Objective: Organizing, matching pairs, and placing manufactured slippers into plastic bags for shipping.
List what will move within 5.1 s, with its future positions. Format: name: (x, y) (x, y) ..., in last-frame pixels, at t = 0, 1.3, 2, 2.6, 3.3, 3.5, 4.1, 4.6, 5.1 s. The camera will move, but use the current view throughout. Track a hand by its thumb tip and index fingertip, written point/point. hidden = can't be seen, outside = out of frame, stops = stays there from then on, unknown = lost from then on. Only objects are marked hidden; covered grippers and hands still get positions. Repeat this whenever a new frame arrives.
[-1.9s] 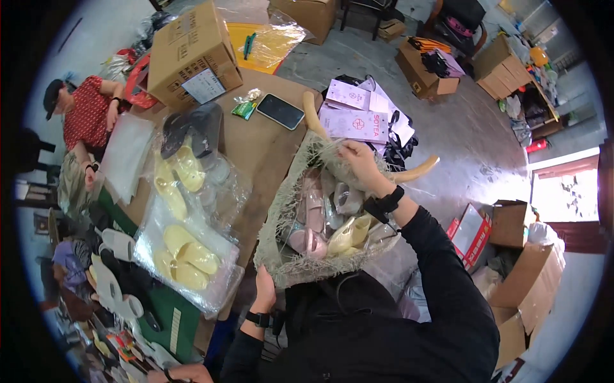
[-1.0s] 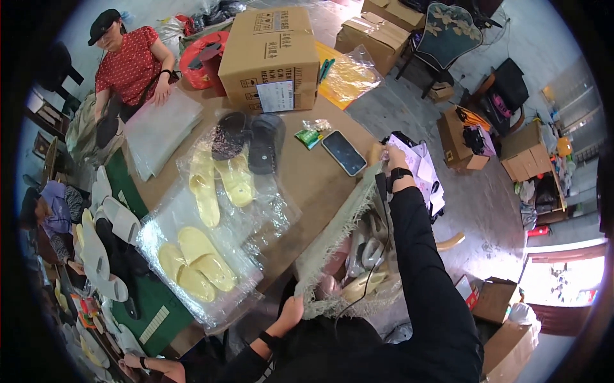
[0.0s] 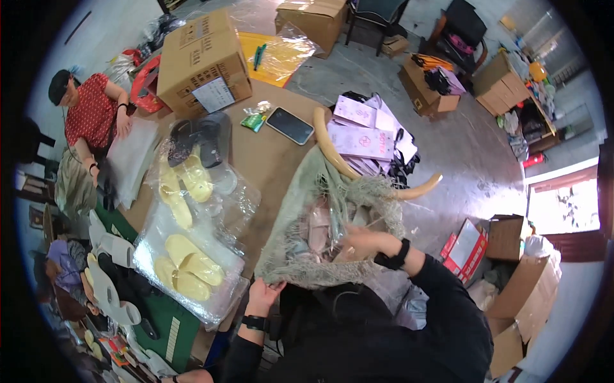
frayed woven sack: (326, 222) (341, 233) (348, 230) (325, 240) (316, 256) (326, 242) (310, 283) (302, 263) (293, 296)
bagged pair of yellow slippers: (188, 266) (188, 266) (188, 266) (188, 266) (188, 266) (188, 266) (188, 266) (191, 261) (159, 264)
left hand: (264, 273)/(273, 268) (279, 284)/(288, 278) (293, 286)/(299, 284) (298, 286)/(303, 285) (278, 298)/(289, 298) (308, 303)/(313, 303) (282, 314)/(284, 305) (273, 294)/(271, 292) (265, 298)/(273, 297)
right hand: (346, 252)/(342, 244) (433, 190)/(434, 182) (425, 202)/(429, 195) (325, 188)/(330, 178) (334, 235)/(322, 205) (323, 249)/(310, 227) (258, 243)/(250, 237) (209, 271)/(206, 259) (237, 259)/(225, 246)

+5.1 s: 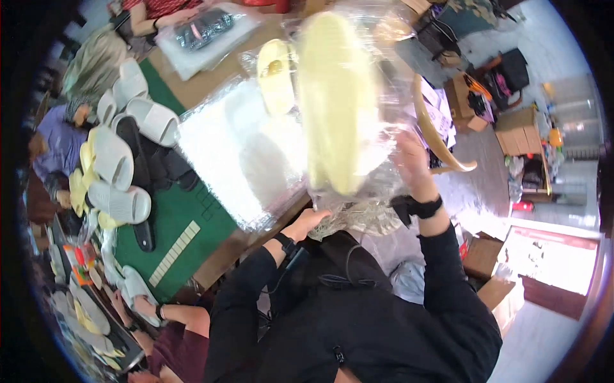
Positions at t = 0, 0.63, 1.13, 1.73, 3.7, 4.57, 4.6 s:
frayed woven sack: (360, 216) (393, 190) (376, 189) (365, 195) (385, 190) (367, 181) (375, 183)
bagged pair of yellow slippers: (338, 105) (364, 210) (350, 189) stops
left hand: (331, 212)/(331, 216) (345, 198)/(346, 196) (360, 191)/(365, 183) (347, 172)/(362, 169) (350, 177)/(344, 149) (365, 196)/(358, 172) (357, 196)/(352, 172)
right hand: (396, 140)/(386, 126) (369, 200)/(362, 201) (372, 231)/(373, 231) (415, 240)/(419, 237) (346, 252)/(345, 247) (402, 134)/(402, 132) (403, 125)/(403, 122)

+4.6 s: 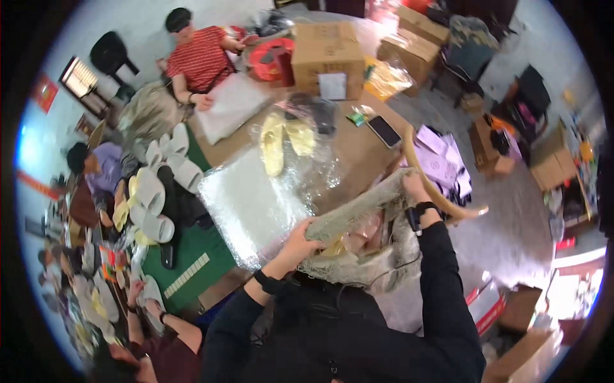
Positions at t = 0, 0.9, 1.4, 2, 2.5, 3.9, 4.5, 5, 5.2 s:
frayed woven sack: (363, 235) (344, 240) (345, 242) (352, 219) (361, 226) (364, 232) (334, 230) (304, 202) (313, 198)
bagged pair of black slippers: (312, 111) (299, 108) (308, 105) (376, 113) (377, 211) (349, 235) stops
bagged pair of yellow slippers: (286, 140) (286, 140) (286, 140) (286, 140) (286, 140) (286, 140) (286, 136) (292, 129) (304, 110)
left hand: (323, 243)/(322, 222) (325, 216)/(339, 225) (329, 217)/(341, 227) (303, 202)/(324, 206) (311, 204)/(331, 209) (312, 214)/(328, 216) (321, 224)/(329, 224) (303, 219)/(308, 211) (309, 216)/(313, 207)
right hand: (402, 176)/(405, 173) (316, 129)/(328, 110) (329, 137)/(336, 133) (437, 125)/(433, 118) (414, 216)/(411, 218) (456, 242)/(455, 247) (310, 135)/(324, 127) (274, 145)/(278, 145) (268, 152)/(271, 149)

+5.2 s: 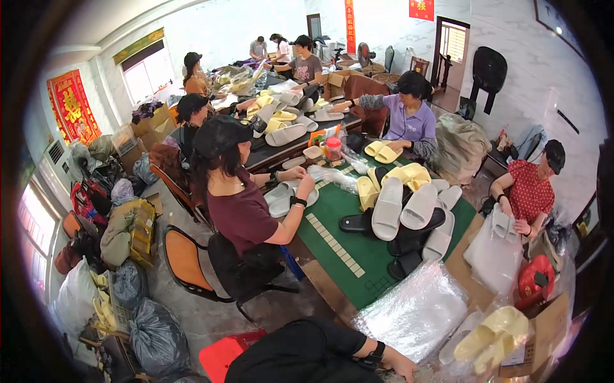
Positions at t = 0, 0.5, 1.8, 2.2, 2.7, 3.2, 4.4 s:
frayed woven sack: (422, 375) outside outside outside outside outside outside
bagged pair of yellow slippers: (493, 338) outside outside outside outside outside hidden
left hand: (407, 375)/(413, 375) (427, 378)/(427, 373) outside (413, 373)/(423, 366) outside/(416, 376) outside/(391, 374) outside
right hand: (456, 310)/(456, 309) (423, 328)/(429, 324) outside outside outside (444, 374)/(446, 382) outside

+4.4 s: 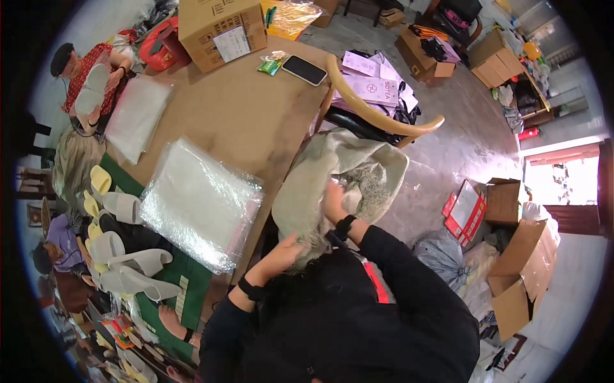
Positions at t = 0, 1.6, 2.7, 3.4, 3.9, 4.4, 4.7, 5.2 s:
frayed woven sack: (338, 190) (343, 175) (217, 220) stops
pair of light grey slippers: (139, 273) (139, 273) (139, 273) (139, 273) (139, 273) (148, 275) (151, 270) (154, 270)
left hand: (298, 243)/(302, 228) (273, 183)/(273, 165) outside (249, 346)/(251, 340) (306, 341)/(307, 334) (305, 335)/(304, 328) (314, 336)/(312, 329) (307, 334)/(303, 328)
right hand: (318, 190)/(316, 195) (441, 141)/(451, 137) (249, 236)/(235, 231) (243, 230)/(238, 225) (181, 269)/(177, 266) (173, 290)/(158, 287) (177, 286)/(165, 279) (175, 277)/(168, 273)

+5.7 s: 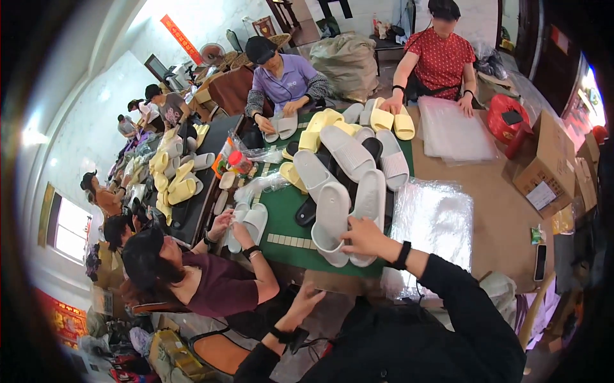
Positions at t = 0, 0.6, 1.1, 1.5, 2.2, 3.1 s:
pair of light grey slippers: (349, 220) (428, 246) (435, 249) (433, 254) (442, 253) (452, 256)
left hand: (325, 294)/(316, 282) (384, 253)/(383, 240) (404, 240)/(399, 229) (396, 271)/(401, 262) (403, 259)/(386, 241) (408, 262)/(411, 250)
right hand: (348, 250)/(347, 240) (433, 255)/(435, 231) (439, 268)/(449, 251) (428, 265)/(441, 249) (453, 255)/(451, 256) (459, 251)/(455, 247)

